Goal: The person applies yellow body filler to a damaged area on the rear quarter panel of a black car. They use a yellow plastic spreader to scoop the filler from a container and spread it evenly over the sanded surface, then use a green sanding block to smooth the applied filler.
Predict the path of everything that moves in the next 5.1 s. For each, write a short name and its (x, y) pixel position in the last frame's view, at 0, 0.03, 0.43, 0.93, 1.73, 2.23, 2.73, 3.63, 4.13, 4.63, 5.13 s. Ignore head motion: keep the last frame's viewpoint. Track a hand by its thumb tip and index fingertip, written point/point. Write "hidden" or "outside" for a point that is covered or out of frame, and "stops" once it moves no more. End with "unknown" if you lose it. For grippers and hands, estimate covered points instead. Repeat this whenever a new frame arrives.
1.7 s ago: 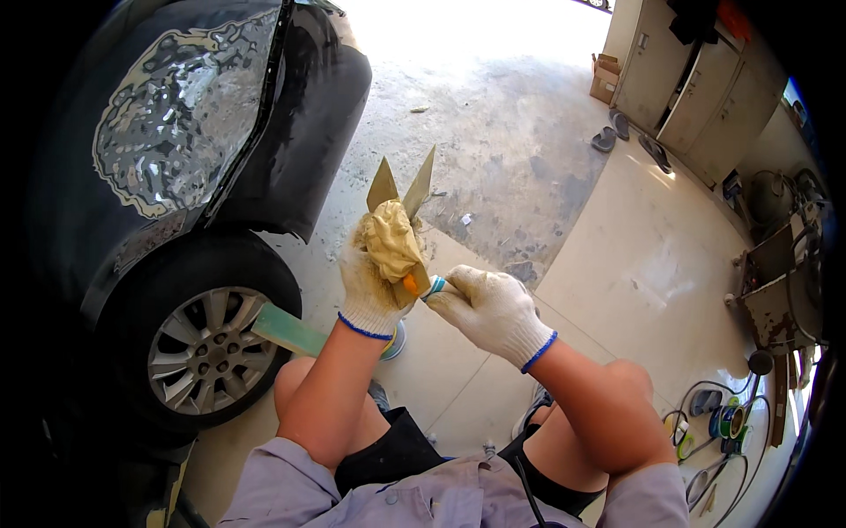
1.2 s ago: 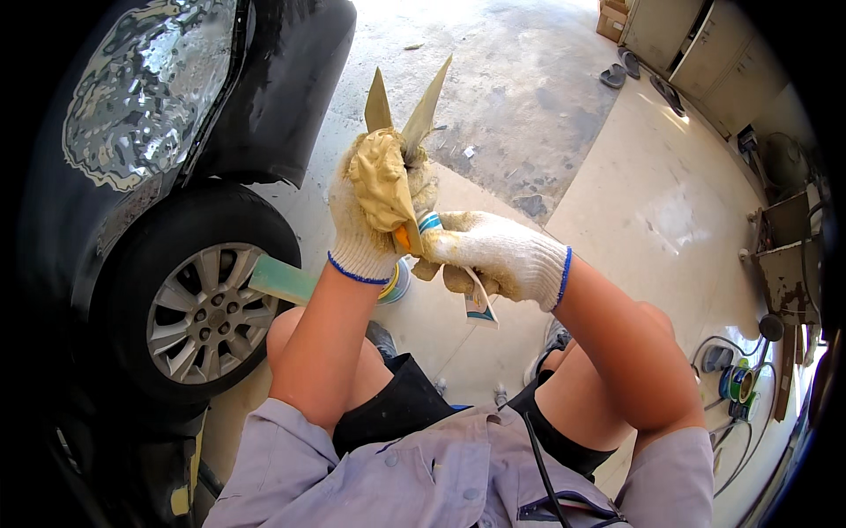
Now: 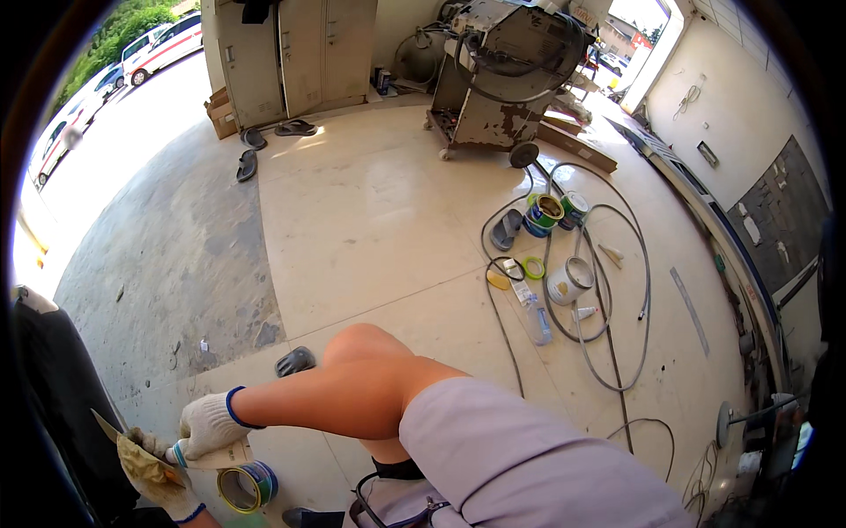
small white and blue hardener tube: (209, 457) (211, 438) (373, 312) hidden hidden hidden hidden hidden hidden hidden hidden
yellow-stained spreader loaded with body filler: (139, 458) (138, 451) (138, 450) (147, 455) (166, 444) (146, 430) (147, 424) (192, 433) (190, 430) (180, 433) (166, 442)
grey metal putty scraper: hidden hidden (127, 409) (137, 404) (172, 363) (206, 386) (198, 401) (175, 354) (167, 417) (172, 423) (169, 395)
left hand: (121, 445)/(127, 426) (121, 444)/(126, 422) (128, 451)/(126, 425) (135, 447)/(140, 423) (137, 448)/(148, 421) (137, 454)/(138, 427) (159, 454)/(156, 436) (170, 443)/(175, 425) (168, 442)/(171, 407) (159, 449)/(161, 414) (149, 456)/(147, 422)
right hand: (186, 456)/(208, 448) (190, 437)/(208, 427) (369, 313)/(376, 315) (250, 294)/(251, 288) (179, 353)/(178, 353) (211, 365)/(206, 371) (205, 383)/(207, 388) (184, 342)/(178, 343) (189, 424)/(165, 412) (195, 426)/(158, 420) (192, 404)/(169, 388)

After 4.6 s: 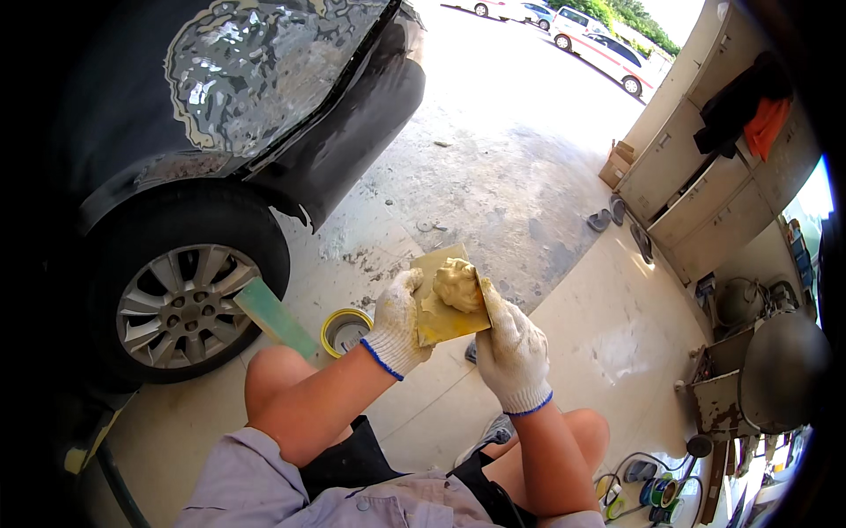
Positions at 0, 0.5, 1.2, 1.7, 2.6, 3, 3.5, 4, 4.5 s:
yellow-stained spreader loaded with body filler: (448, 296) (441, 286) (448, 288) (447, 308) (431, 320) (457, 286) (481, 311) (459, 316) (449, 318)
grey metal putty scraper: (484, 300) (497, 284) (530, 301) (520, 351) (504, 367) (472, 346) (544, 293) (494, 351) (516, 359)
left hand: (418, 272)/(455, 268) (411, 263)/(450, 257) (421, 257)/(461, 256) (426, 273)/(468, 277) (412, 279)/(432, 285) (434, 235)/(454, 249) (433, 281)/(470, 268) (420, 275)/(464, 273) (423, 279)/(447, 282)
right hand: (486, 324)/(485, 285) (498, 311)/(506, 284) (547, 311)/(538, 288) (538, 352)/(518, 329) (524, 393)/(506, 368) (507, 377)/(487, 351) (556, 339)/(550, 286) (526, 379)/(509, 358) (533, 385)/(517, 362)

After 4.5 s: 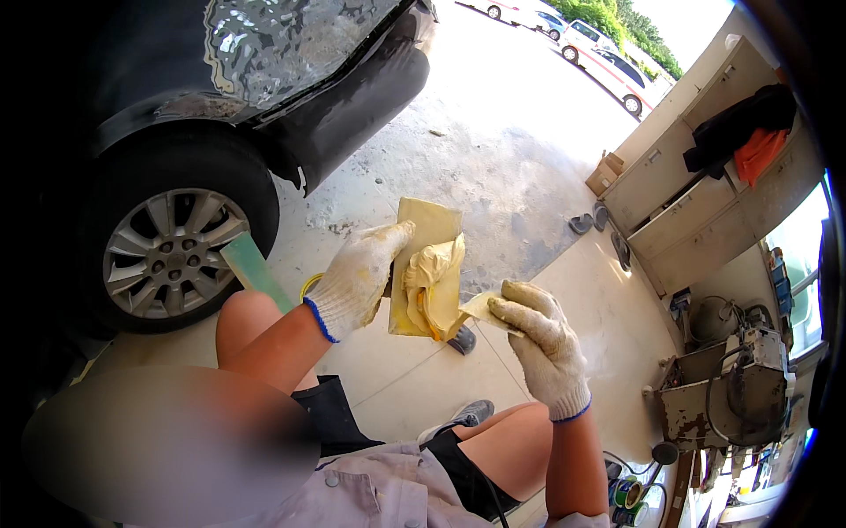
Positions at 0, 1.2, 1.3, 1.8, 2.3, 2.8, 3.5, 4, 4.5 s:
yellow-stained spreader loaded with body filler: (427, 269) (450, 267) (444, 266) (427, 264) (483, 212) (474, 207) (435, 248) (458, 257) (404, 152)
grey metal putty scraper: (488, 310) (510, 261) (485, 281) (491, 308) (476, 250) (577, 179) (478, 312) (480, 264) (510, 234)
left hand: (406, 229)/(428, 237) (420, 225)/(462, 227) (417, 218)/(458, 226) (411, 219)/(428, 229) (478, 167)/(483, 183) (435, 156)/(472, 153) (413, 201)/(443, 210) (440, 207)/(453, 224) (371, 118)/(406, 116)
right hand: (503, 339)/(488, 311) (516, 296)/(511, 262) (502, 312)/(493, 283) (508, 335)/(490, 308) (516, 286)/(490, 253) (595, 233)/(601, 177) (498, 333)/(479, 308) (514, 297)/(499, 265) (540, 280)/(526, 231)

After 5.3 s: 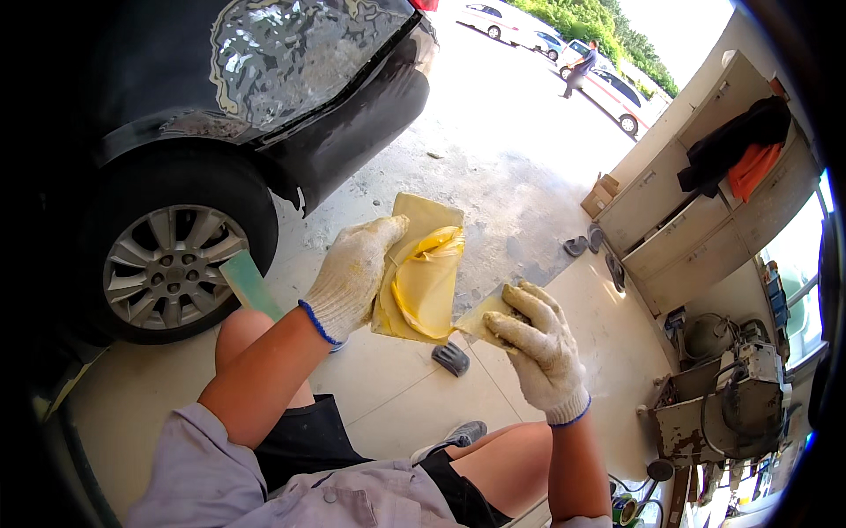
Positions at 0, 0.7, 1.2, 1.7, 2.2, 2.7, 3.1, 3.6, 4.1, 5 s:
yellow-stained spreader loaded with body filler: (420, 268) (453, 280) (472, 256) (404, 190) (448, 277) (440, 276) (451, 260) (461, 259) (426, 274) (446, 256)
grey metal putty scraper: (488, 318) (462, 286) (464, 301) (570, 231) (508, 287) (473, 293) (450, 297) (534, 245) (454, 325) (438, 293)
left hand: (401, 224)/(419, 235) (449, 236)/(460, 253) (469, 221)/(473, 227) (373, 153)/(401, 151) (411, 240)/(451, 238) (410, 223)/(426, 233) (445, 220)/(456, 233) (418, 218)/(455, 209) (401, 228)/(422, 236) (435, 211)/(444, 231)
right hand: (503, 346)/(483, 321) (489, 315)/(471, 290) (499, 329)/(475, 302) (578, 285)/(574, 230) (523, 317)/(513, 284) (494, 337)/(480, 307) (487, 327)/(466, 301) (534, 293)/(544, 246) (487, 349)/(461, 327) (484, 323)/(452, 295)

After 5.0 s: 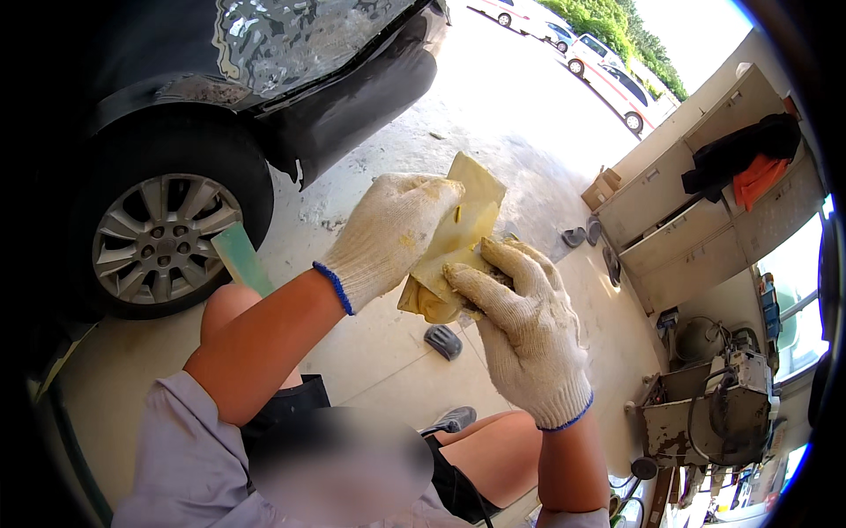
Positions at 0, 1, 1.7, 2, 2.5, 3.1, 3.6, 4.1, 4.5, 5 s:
yellow-stained spreader loaded with body filler: (456, 235) (453, 261) (460, 284) (451, 270) (456, 286) (444, 269) (437, 264) (484, 196) (494, 254) (439, 254)
grey metal putty scraper: (447, 273) (547, 267) (507, 287) (552, 280) (538, 296) (545, 295) (451, 329) (480, 298) (564, 264) (472, 317)
left hand: (449, 186)/(456, 209) (418, 226)/(458, 224) (421, 248)/(466, 246) (411, 235)/(456, 235) (439, 232)/(475, 242) (436, 217)/(467, 232) (426, 220)/(437, 228) (473, 147)/(479, 161) (445, 218)/(483, 214) (411, 204)/(428, 213)
right hand: (493, 308)/(462, 276) (545, 304)/(560, 264) (500, 297)/(509, 266) (555, 315)/(560, 271) (555, 298)/(539, 274) (555, 318)/(559, 290) (471, 362)/(449, 338) (502, 331)/(479, 293) (544, 289)/(554, 247) (492, 346)/(474, 320)

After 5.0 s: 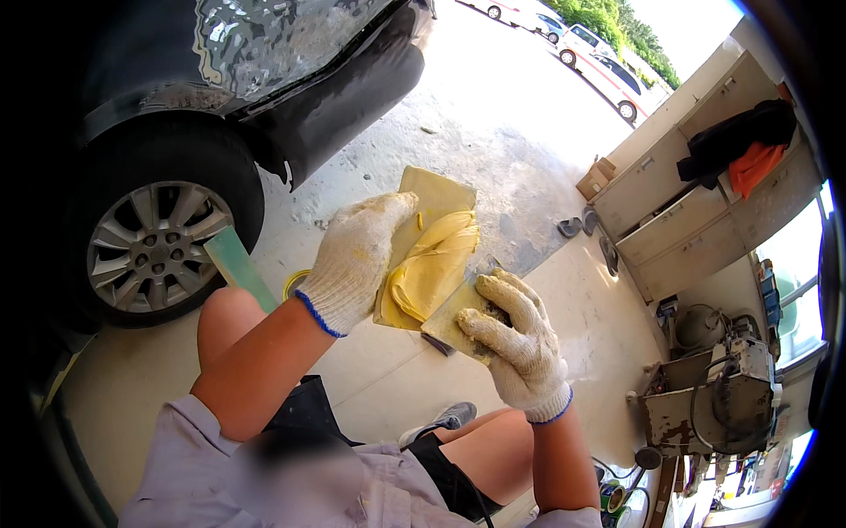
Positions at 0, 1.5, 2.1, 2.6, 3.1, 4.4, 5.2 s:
yellow-stained spreader loaded with body filler: (428, 251) (473, 270) (422, 270) (425, 263) (359, 112) (419, 242) (470, 267)
grey metal putty scraper: (464, 314) (517, 271) (444, 294) (436, 280) (499, 230) (420, 266) (526, 269)
left hand: (397, 201)/(416, 210) (432, 232)/(470, 225) (402, 213)/(414, 227) (421, 217)/(435, 238) (321, 79)/(362, 81) (411, 200)/(425, 208) (428, 236)/(462, 230)
right hand: (485, 343)/(465, 318) (508, 291)/(515, 255) (467, 326)/(447, 301) (467, 307)/(442, 282) (540, 269)/(522, 221) (458, 296)/(437, 265) (508, 287)/(516, 252)

